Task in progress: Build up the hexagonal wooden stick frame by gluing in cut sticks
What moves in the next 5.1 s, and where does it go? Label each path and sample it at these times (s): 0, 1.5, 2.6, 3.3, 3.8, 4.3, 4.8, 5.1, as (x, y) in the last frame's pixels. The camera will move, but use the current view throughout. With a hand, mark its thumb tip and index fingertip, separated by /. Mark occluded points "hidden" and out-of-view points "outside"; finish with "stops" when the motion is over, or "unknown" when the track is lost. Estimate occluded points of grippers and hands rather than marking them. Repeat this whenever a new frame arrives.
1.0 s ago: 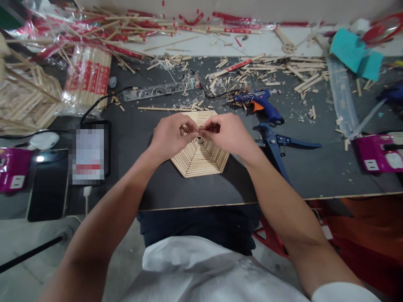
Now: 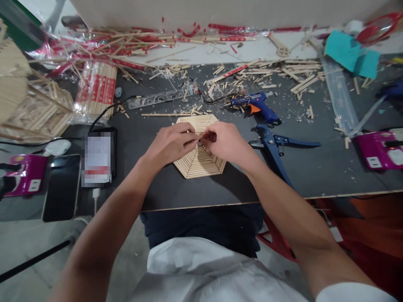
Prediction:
hexagonal wooden stick frame: (200, 145) (195, 148) (202, 130) (201, 134) stops
left hand: (196, 139)/(198, 142) (193, 133)/(195, 136) (190, 127)/(195, 119) (199, 134)/(197, 123) (199, 136)/(198, 124) (200, 133)/(199, 123) stops
right hand: (205, 142)/(202, 144) (207, 138)/(219, 132) (204, 127)/(221, 93) (200, 132)/(214, 98) (200, 133)/(214, 99) (205, 129)/(217, 96) (200, 133)/(216, 99) (200, 133)/(215, 100)

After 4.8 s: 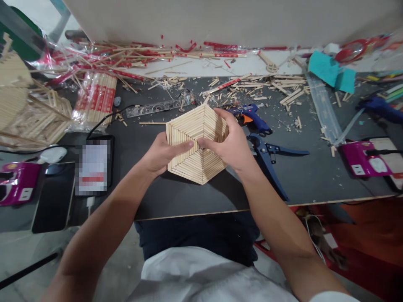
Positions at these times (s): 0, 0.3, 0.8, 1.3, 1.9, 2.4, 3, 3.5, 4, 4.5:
left hand: (197, 144)/(196, 135) (198, 145)/(197, 135) (198, 144)/(197, 134) (195, 142)/(194, 133) (196, 145)/(197, 133) (195, 144)/(195, 131) (193, 139)/(194, 129) (192, 138)/(195, 131) (188, 137)/(192, 132) (168, 112)/(194, 124)
right hand: (196, 142)/(211, 110) (196, 142)/(211, 111) (200, 141)/(212, 112) (208, 131)/(213, 112) (205, 138)/(213, 113) (204, 141)/(213, 108) (201, 135)/(199, 138) (201, 138)/(194, 143) (197, 139)/(189, 141) (198, 138)/(190, 137)

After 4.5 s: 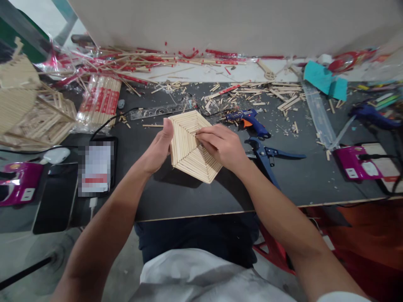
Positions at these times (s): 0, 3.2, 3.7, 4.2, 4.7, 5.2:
hexagonal wooden stick frame: (196, 146) (198, 152) (200, 154) (199, 144) (199, 126) (197, 135)
left hand: (174, 116)/(197, 127) (194, 148)/(186, 124) (195, 150)/(189, 125) (193, 140)/(180, 121) (184, 125)/(168, 122) (188, 138)/(173, 121)
right hand: (200, 140)/(192, 140) (209, 136)/(199, 134) unknown

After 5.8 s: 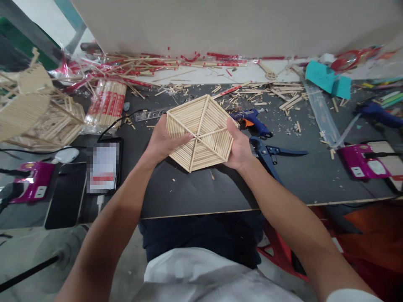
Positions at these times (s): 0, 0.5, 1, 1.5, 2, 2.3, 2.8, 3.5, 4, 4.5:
hexagonal wooden stick frame: (200, 135) (199, 134) (200, 136) (200, 134) (205, 130) (204, 129) (201, 136) (210, 127) (207, 113) (210, 113)
left hand: (195, 137)/(182, 118) (196, 137)/(186, 118) (194, 139)/(178, 117) (197, 141)/(189, 105) (194, 135)/(197, 99) (200, 137)/(196, 99) (197, 141)/(185, 108) (194, 137)/(190, 126) (195, 134)/(186, 130) (197, 138)/(184, 141)
right hand: (227, 116)/(202, 120) (228, 114)/(204, 117) (224, 118)/(205, 120) (224, 119)/(205, 121) (232, 115)/(208, 118) (231, 115)/(209, 118) (223, 119)/(204, 122) (244, 108)/(219, 112) (215, 128)/(219, 124) (211, 127)/(210, 127)

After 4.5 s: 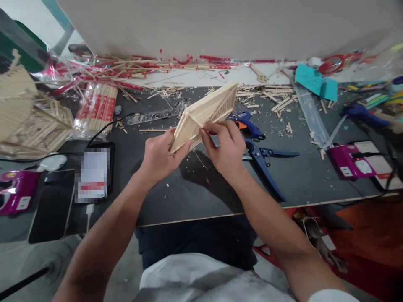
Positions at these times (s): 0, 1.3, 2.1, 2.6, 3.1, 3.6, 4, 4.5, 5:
hexagonal wooden stick frame: (203, 117) (188, 109) (187, 110) (188, 114) (188, 115) (189, 116) (188, 116) (186, 117) (190, 120)
blue hot glue gun with orange trigger: (247, 123) (247, 123) (256, 97) (227, 113) (228, 112) (229, 111) (231, 113) (256, 101) (247, 121)
left hand: (190, 142)/(177, 146) (180, 129)/(169, 122) (177, 130)/(169, 126) (177, 133)/(168, 133) (178, 133)/(170, 131) (178, 134)/(171, 130) (179, 134)/(172, 127) (178, 128)/(169, 123) (162, 113)/(170, 121)
right hand: (204, 131)/(203, 131) (234, 132)/(234, 130) (251, 117)/(257, 103) (223, 127)/(231, 125) (227, 127)/(230, 125) (228, 127)/(230, 122) (230, 126)/(230, 120) (239, 118)/(249, 117) (246, 126)/(257, 124)

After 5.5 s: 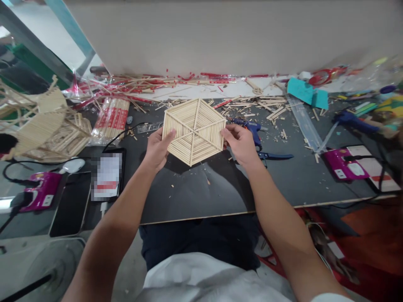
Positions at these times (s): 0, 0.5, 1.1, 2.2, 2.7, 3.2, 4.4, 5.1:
hexagonal wooden stick frame: (194, 132) (196, 133) (195, 139) (194, 162) (188, 154) (193, 153) stops
long bare wooden stick: hidden hidden hidden (170, 138) (169, 133) (171, 132) (153, 143) (166, 132)
chopstick pair in red and clear wrapper: (221, 104) (221, 104) (221, 104) (221, 104) (221, 104) (221, 104) (215, 90) (157, 122)
left hand: (179, 129)/(178, 132) (168, 124)/(174, 134) (178, 132)/(182, 138) (159, 139)/(162, 137) (158, 139)/(162, 138) (169, 142)/(169, 144) (182, 137)/(183, 133) (155, 137)/(152, 133)
right hand: (220, 128)/(222, 132) (223, 129)/(224, 130) (220, 130)/(218, 132) (219, 158)/(227, 165) (210, 152)/(212, 154) unknown

